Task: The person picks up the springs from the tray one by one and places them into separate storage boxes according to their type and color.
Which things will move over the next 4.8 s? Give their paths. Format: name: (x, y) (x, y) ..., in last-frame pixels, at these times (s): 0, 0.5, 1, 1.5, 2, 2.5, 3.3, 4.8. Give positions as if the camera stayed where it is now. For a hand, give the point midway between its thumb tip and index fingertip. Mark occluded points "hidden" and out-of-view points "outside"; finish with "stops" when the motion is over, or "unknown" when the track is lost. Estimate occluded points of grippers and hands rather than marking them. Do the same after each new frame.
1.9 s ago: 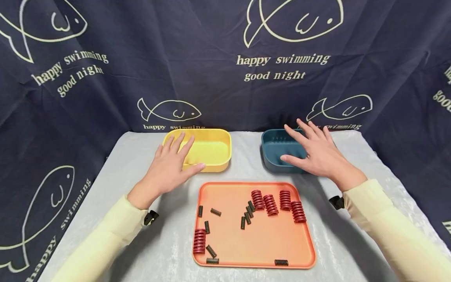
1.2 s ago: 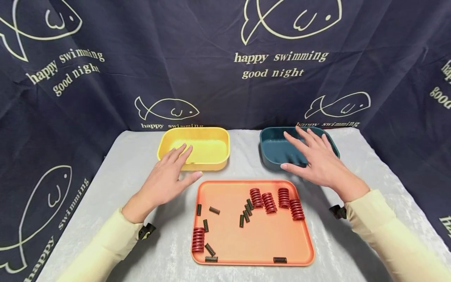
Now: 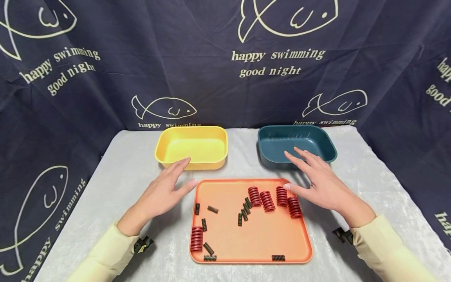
right hand: (290, 171) (298, 181) (302, 189) (303, 195) (307, 200) (304, 208) (303, 213) (301, 212)

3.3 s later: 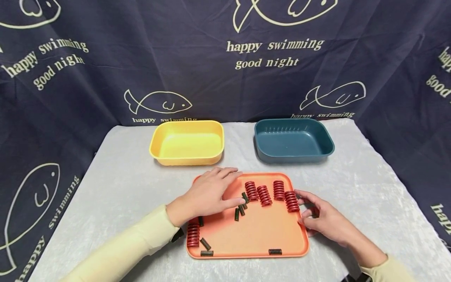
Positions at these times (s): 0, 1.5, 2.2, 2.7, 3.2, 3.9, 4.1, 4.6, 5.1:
large red coil spring: (252, 191) (250, 191) (251, 191) (250, 191) (243, 180) (219, 142) (211, 136) (199, 137) (195, 144)
left hand: (248, 187) (262, 194) (260, 195) (258, 193) (251, 182) (224, 142) (215, 136) (203, 136) (198, 145)

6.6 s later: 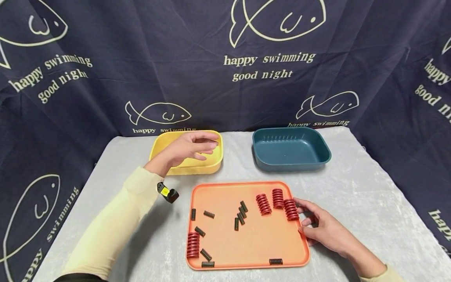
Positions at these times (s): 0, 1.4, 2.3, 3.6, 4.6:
large red coil spring: (264, 204) (264, 204) (259, 206) (211, 155) (184, 146)
left hand: (220, 143) (268, 194) (262, 203) (212, 153) (186, 143)

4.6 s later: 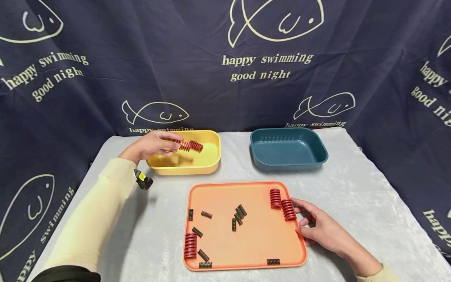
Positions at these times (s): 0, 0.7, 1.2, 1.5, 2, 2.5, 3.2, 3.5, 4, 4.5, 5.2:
large red coil spring: (182, 146) (183, 154) (185, 157) (184, 160) (182, 165) stops
left hand: (184, 143) (185, 153) (187, 155) (186, 158) (191, 152) (217, 156) (245, 170) (256, 175) (270, 181) (280, 190) (278, 198)

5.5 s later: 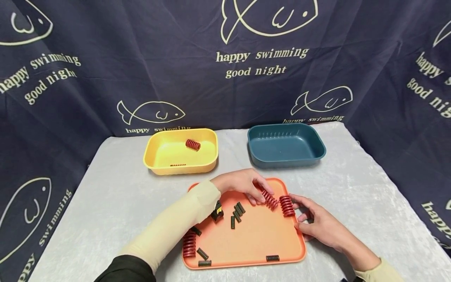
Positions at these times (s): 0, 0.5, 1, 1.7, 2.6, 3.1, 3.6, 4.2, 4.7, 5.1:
large red coil spring: (269, 197) (259, 189) (235, 165) (192, 148) (177, 153) (179, 156) (179, 158) stops
left hand: (273, 199) (263, 190) (237, 165) (194, 148) (178, 153) (181, 155) (180, 156) (177, 154) (178, 147) (183, 153)

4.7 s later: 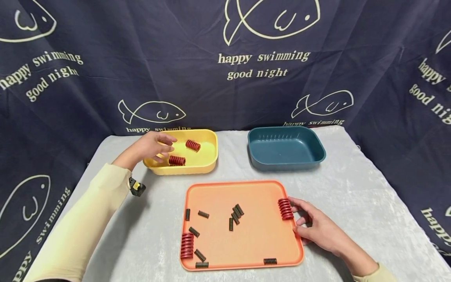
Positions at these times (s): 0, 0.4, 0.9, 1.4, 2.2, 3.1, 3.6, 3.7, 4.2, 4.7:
left hand: (178, 147) (184, 154) (184, 177) (185, 201) (189, 207) stops
right hand: (293, 215) (293, 214) (293, 214) (293, 214) (293, 214) (264, 191) (234, 198) (228, 199) (202, 207) (191, 209)

